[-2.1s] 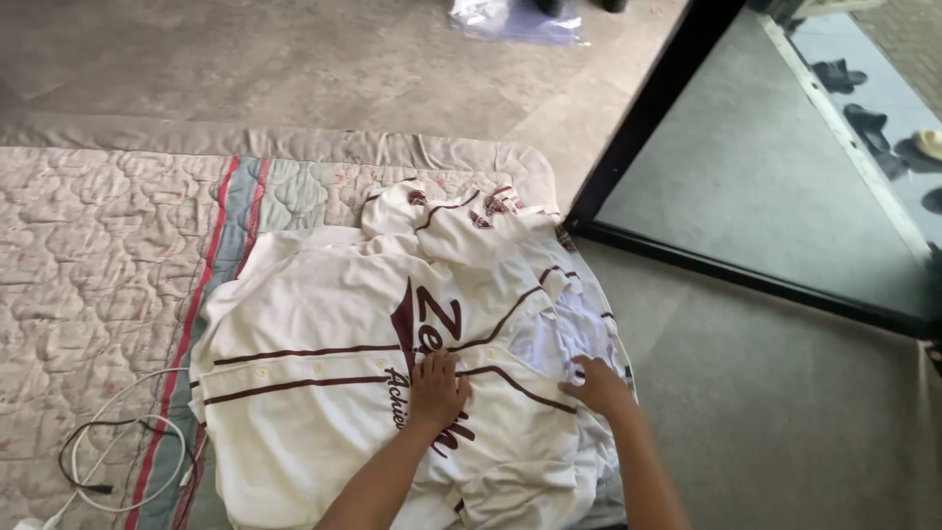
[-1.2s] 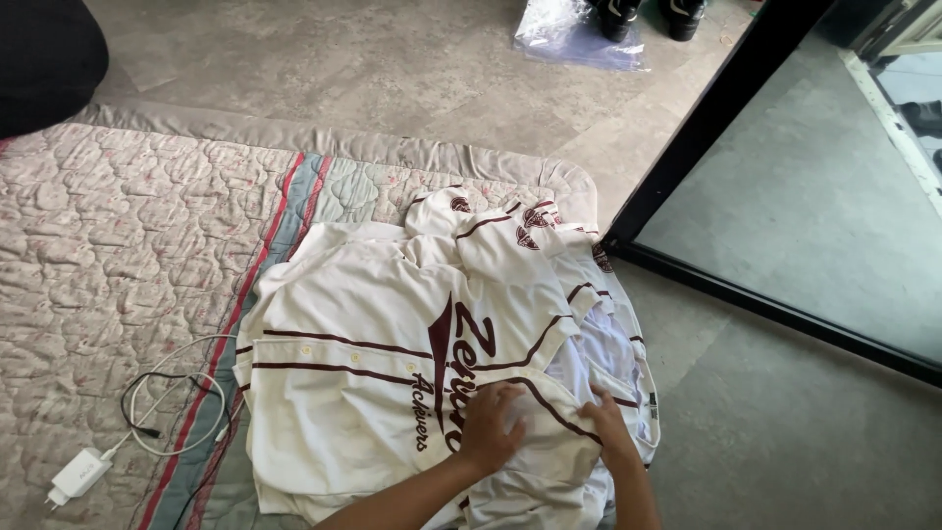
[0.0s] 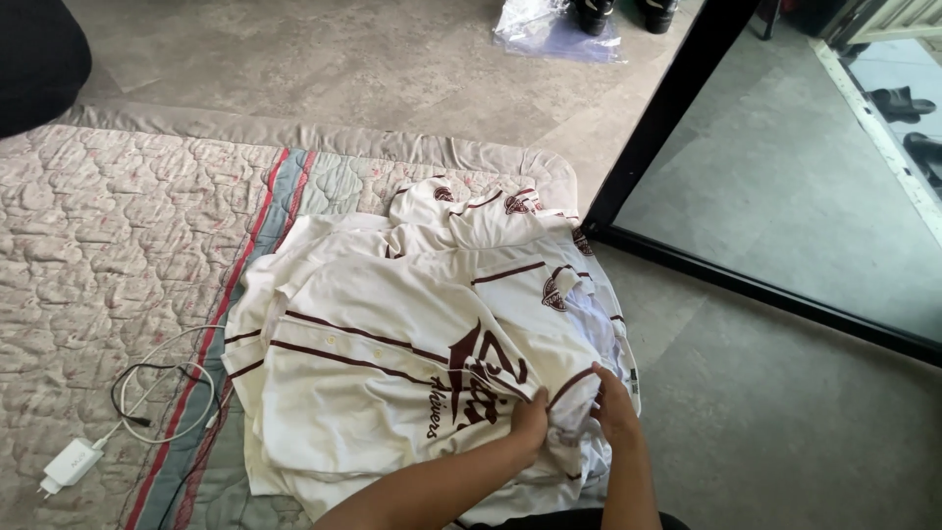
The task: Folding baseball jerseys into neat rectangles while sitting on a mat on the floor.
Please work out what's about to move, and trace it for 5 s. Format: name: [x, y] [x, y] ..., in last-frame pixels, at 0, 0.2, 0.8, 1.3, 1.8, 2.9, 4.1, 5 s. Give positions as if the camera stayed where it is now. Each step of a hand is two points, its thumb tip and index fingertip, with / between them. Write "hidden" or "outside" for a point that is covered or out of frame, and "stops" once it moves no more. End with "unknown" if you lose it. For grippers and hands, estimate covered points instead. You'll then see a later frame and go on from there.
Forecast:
white baseball jersey with maroon Zenith lettering: [434, 375] [442, 374] [437, 363] [436, 370] [458, 348] [841, 494] outside outside
left hand: [540, 392]/[546, 406] [545, 424]/[561, 453] [540, 416]/[548, 435] [525, 401]/[520, 417] [503, 298]/[481, 297] outside outside outside
right hand: [600, 368]/[582, 372] [561, 393]/[573, 393] [564, 385]/[580, 366] [583, 381]/[578, 378] [593, 363]/[592, 360] outside outside outside

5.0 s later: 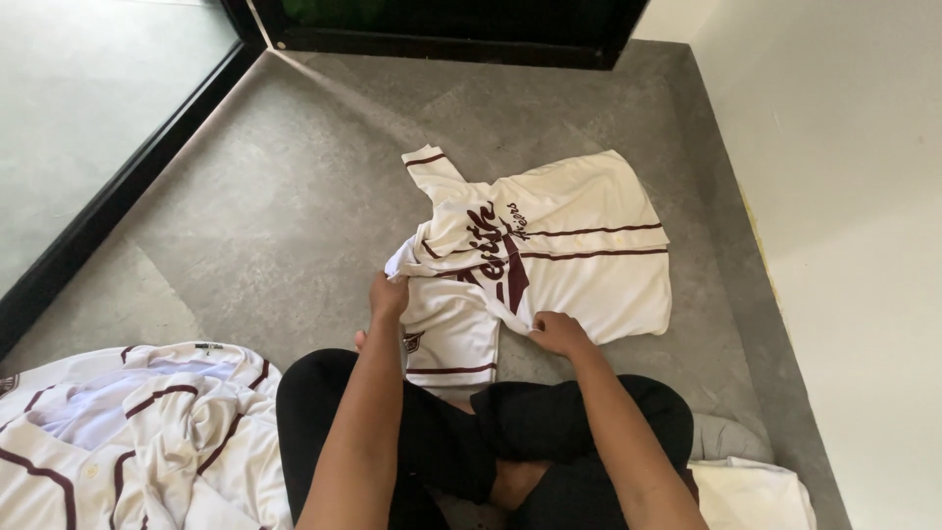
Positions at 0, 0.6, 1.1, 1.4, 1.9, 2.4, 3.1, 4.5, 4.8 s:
white baseball jersey with maroon Zenith lettering: [527, 253] [523, 258] [512, 262] [515, 264] [531, 283] [530, 283] [525, 316] [481, 321] [474, 312]
left hand: [403, 275]/[391, 275] [369, 272]/[355, 272] [441, 334]/[443, 317] [444, 350]/[433, 336] [423, 281]/[398, 262] [436, 290]/[426, 297] [422, 283]/[403, 278] [392, 265]/[380, 263] [387, 245]/[377, 247]
right hand: [534, 335]/[538, 333] [541, 322]/[544, 317] [518, 350]/[525, 343] [530, 333]/[535, 327] [559, 354]/[560, 350] [515, 328]/[508, 302] [505, 369]/[515, 373] [579, 287]/[580, 272] [575, 294]/[579, 294]

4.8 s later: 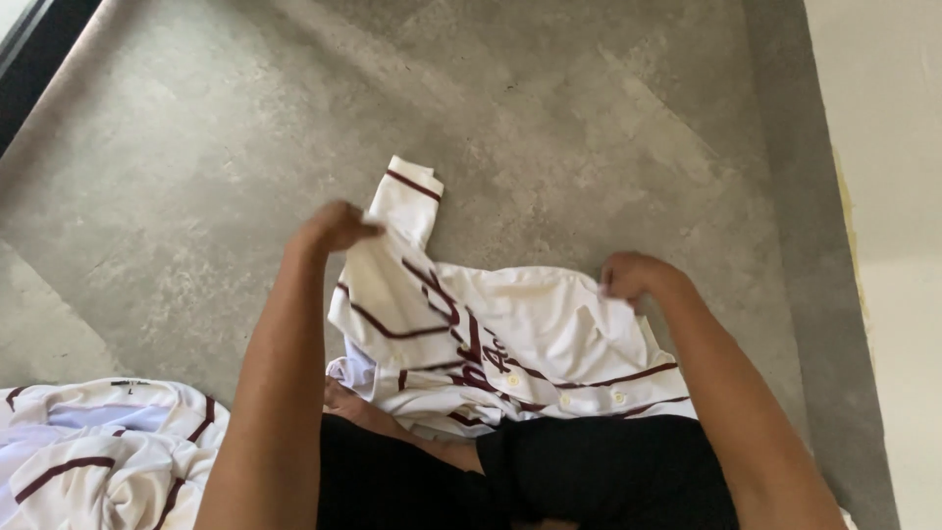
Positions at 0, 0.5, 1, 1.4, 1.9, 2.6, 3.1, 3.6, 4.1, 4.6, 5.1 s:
white baseball jersey with maroon Zenith lettering: [497, 346] [461, 186] [460, 194] [465, 196] [468, 203] [477, 198] [496, 217] [496, 217] [496, 217] [471, 204] [491, 197]
left hand: [374, 230]/[360, 227] [387, 272]/[356, 230] [446, 332]/[417, 293] [444, 335]/[433, 304] [440, 321]/[423, 272] [433, 315]/[415, 292] [455, 391]/[440, 376] [510, 435]/[478, 426] [579, 477]/[575, 458] [390, 284]/[390, 279] [337, 263]/[317, 251]
right hand: [611, 295]/[613, 294] [545, 292]/[551, 256] [551, 339]/[548, 326] [566, 338]/[569, 332] [566, 341]/[572, 332] [627, 310]/[647, 288] [520, 405]/[531, 392] [527, 403]/[535, 391] [500, 323]/[506, 322] [460, 326]/[462, 308] [447, 349]/[456, 343]

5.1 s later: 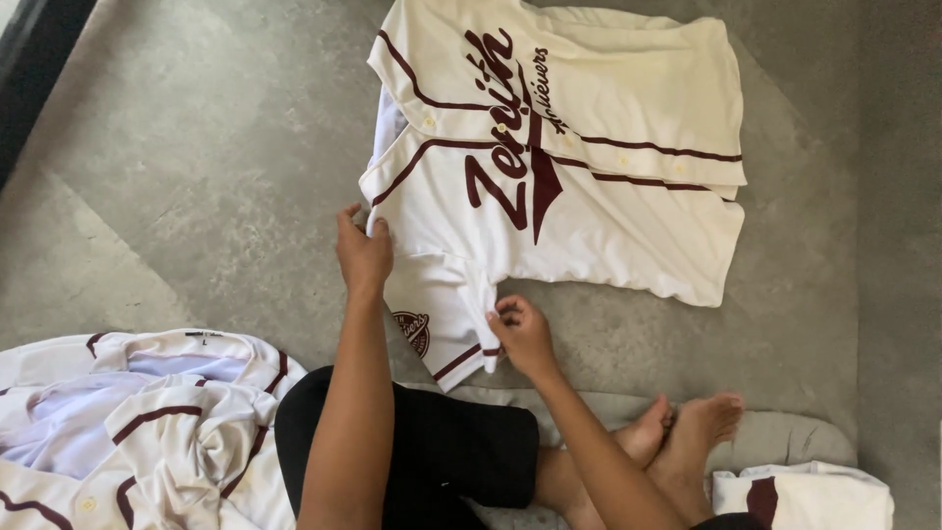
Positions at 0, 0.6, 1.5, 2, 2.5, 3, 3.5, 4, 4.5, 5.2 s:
white baseball jersey with maroon Zenith lettering: [549, 159] [537, 164] [539, 167] [539, 167] [546, 177] [546, 179] [543, 176] [549, 170] [544, 173] [539, 162]
left hand: [381, 224]/[359, 208] [495, 283]/[489, 236] [501, 262]/[501, 223] [491, 262]/[481, 222] [505, 275]/[494, 223] [526, 319]/[527, 256] [532, 287]/[520, 250] [514, 257]/[504, 234] [486, 247]/[485, 228] [539, 138]/[527, 104]
right hand: [490, 317]/[497, 310] [619, 266]/[637, 242] [529, 237]/[532, 206] [493, 240]/[496, 205] [631, 242]/[681, 222] [724, 269]/[720, 274] [675, 260]/[695, 243] [552, 257]/[563, 224] [569, 267]/[582, 233] [652, 173]/[681, 150]

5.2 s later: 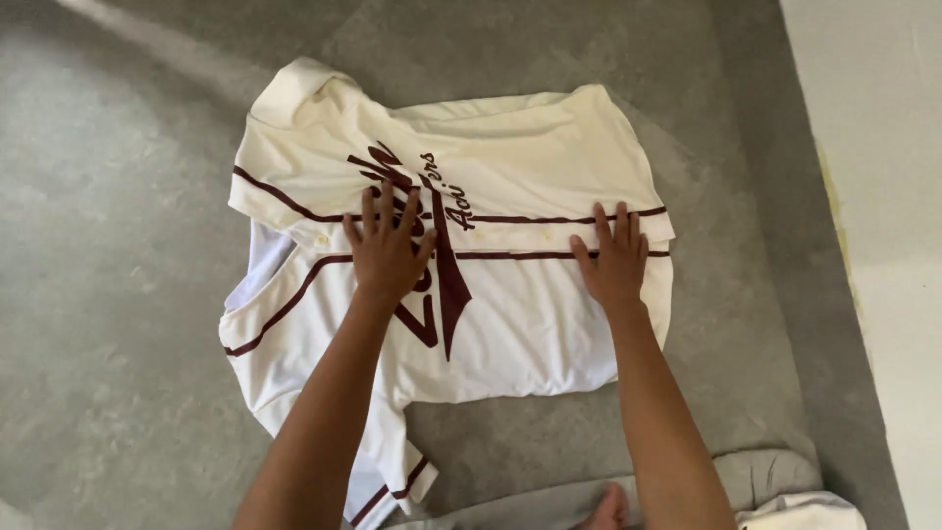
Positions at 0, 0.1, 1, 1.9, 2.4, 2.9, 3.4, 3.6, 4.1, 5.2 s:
left hand: [436, 230]/[417, 193] [437, 224]/[418, 188] [267, 399]/[227, 396] [277, 423]/[273, 416] [332, 433]/[316, 412] [291, 435]/[241, 398] [376, 436]/[377, 424] [367, 408]/[366, 375] [355, 429]/[348, 380] [305, 406]/[290, 380]
right hand: [571, 239]/[597, 207] [574, 231]/[599, 199] [365, 511]/[384, 461] [396, 461]/[393, 440] [409, 430]/[410, 429] [427, 438]/[416, 405] [495, 389]/[492, 362] [618, 341]/[632, 332] [633, 361]/[644, 358] [414, 464]/[406, 431]

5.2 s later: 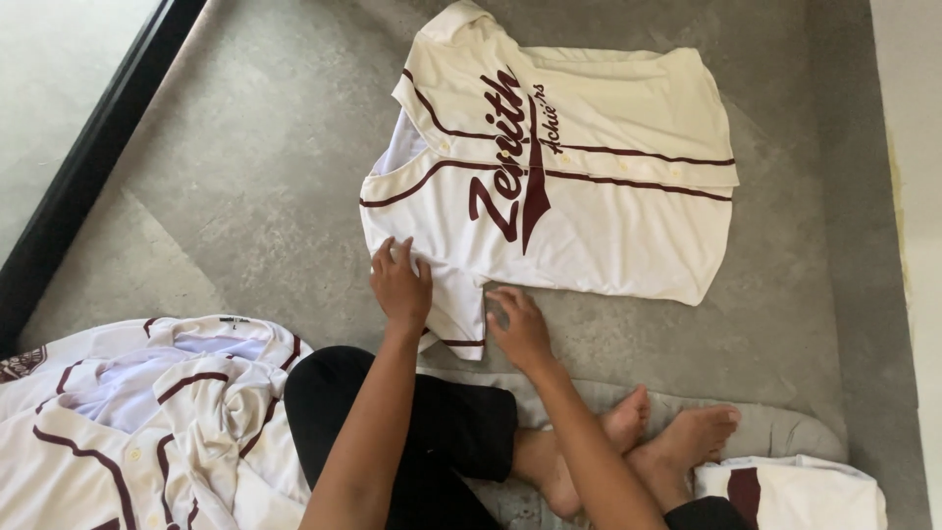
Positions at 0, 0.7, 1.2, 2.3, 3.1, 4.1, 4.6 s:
left hand: [418, 263]/[411, 242] [380, 264]/[371, 264] [385, 265]/[366, 267] [441, 285]/[407, 239] [485, 312]/[459, 266] [478, 310]/[475, 305] [473, 308]/[469, 303]
right hand: [490, 316]/[487, 294] [513, 308]/[516, 279] [451, 362]/[451, 330] [483, 316]/[483, 305] [502, 308]/[498, 301] [684, 296]/[714, 297] [688, 288]/[713, 295]

